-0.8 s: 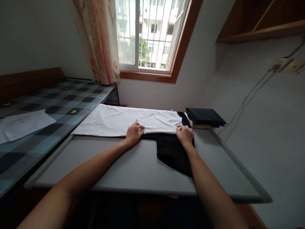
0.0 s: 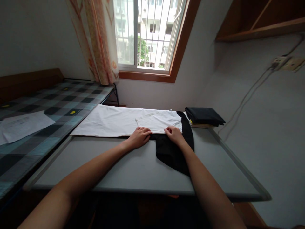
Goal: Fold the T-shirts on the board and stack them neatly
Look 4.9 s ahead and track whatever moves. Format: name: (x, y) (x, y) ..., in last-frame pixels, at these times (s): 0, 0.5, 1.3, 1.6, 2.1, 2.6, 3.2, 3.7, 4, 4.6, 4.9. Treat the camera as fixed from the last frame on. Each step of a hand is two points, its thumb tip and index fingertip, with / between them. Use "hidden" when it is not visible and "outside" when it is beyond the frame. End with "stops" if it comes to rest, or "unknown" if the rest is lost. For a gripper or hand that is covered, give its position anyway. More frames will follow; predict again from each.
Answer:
left hand: (150, 137)/(153, 134) (149, 137)/(153, 134) (147, 133)/(147, 134) (147, 133)/(146, 134) (147, 133)/(147, 134) (146, 133)/(146, 134) (141, 133)/(142, 132) (144, 133)/(142, 133) (144, 133)/(142, 134) (144, 134)/(143, 136) (144, 136)/(145, 135)
right hand: (165, 130)/(166, 133) (172, 129)/(173, 132) (170, 130)/(171, 132) (171, 131)/(171, 132) (177, 131)/(173, 131) (178, 133)/(176, 132) (179, 131)/(178, 130) (178, 132)/(177, 132) stops

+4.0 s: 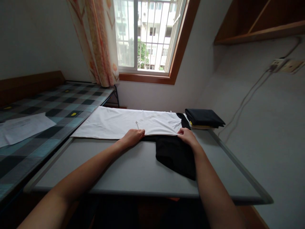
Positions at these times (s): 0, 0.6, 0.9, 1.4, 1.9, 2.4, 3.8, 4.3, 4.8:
white T-shirt: (130, 123) (130, 123) (130, 123) (132, 124) (132, 123) (131, 124) (128, 135) stops
black T-shirt: (175, 153) (175, 153) (175, 153) (175, 153) (175, 153) (176, 156) (177, 175) stops
left hand: (144, 135)/(142, 136) (144, 135)/(143, 137) (144, 137)/(145, 136) (95, 135)/(103, 135) (93, 136)/(97, 138) (93, 138)/(93, 140) (137, 130)/(133, 132) (140, 135)/(136, 135) (138, 132)/(136, 133)
right hand: (179, 135)/(177, 135) (180, 135)/(179, 135) (180, 135)/(178, 134) (179, 135)/(178, 133) (182, 138)/(174, 133) (181, 137)/(173, 133) (161, 128)/(161, 127) (159, 127)/(159, 127) (158, 123)/(159, 123)

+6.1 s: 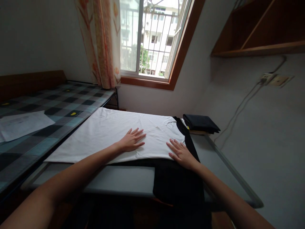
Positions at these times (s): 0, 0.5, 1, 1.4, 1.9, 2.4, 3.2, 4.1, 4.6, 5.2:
white T-shirt: (128, 135) (129, 137) (129, 137) (128, 138) (129, 137) (127, 140) hidden (126, 149) stops
black T-shirt: (177, 178) (177, 178) (177, 178) (177, 178) (177, 178) (176, 182) hidden (179, 199) (177, 197) (177, 200)
left hand: (144, 144)/(147, 136) (127, 125)/(125, 120) (127, 127)/(125, 120) unknown
right hand: (169, 154)/(167, 144) (169, 130)/(169, 128) (168, 131)/(171, 126) (168, 132)/(171, 127) (169, 133)/(171, 128) (170, 136)/(172, 130) unknown

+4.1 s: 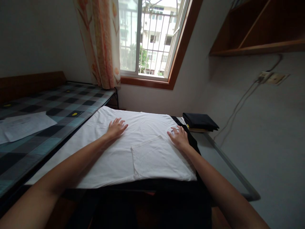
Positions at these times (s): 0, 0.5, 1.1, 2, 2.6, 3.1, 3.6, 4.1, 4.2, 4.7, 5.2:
white T-shirt: (127, 148) (128, 148) (128, 149) (126, 155) stops
black T-shirt: (180, 193) (178, 193) (178, 195) (180, 209) (208, 193) (196, 150) stops

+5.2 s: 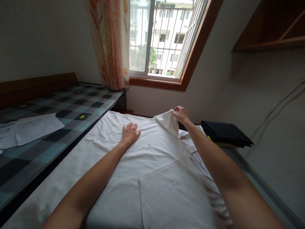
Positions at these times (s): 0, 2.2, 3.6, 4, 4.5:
white T-shirt: (134, 169) (130, 164) (130, 166) stops
left hand: (140, 130)/(138, 128) (155, 122)/(153, 117) (158, 127)/(158, 123) (167, 132)/(162, 125) (165, 130)/(162, 125)
right hand: (173, 113)/(172, 111) (184, 130)/(188, 124) (176, 132)/(176, 130) (170, 131)/(174, 126) unknown

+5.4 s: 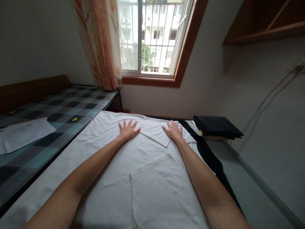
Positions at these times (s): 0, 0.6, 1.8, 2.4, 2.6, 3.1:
black T-shirt: (210, 157) (207, 152) (221, 218) stops

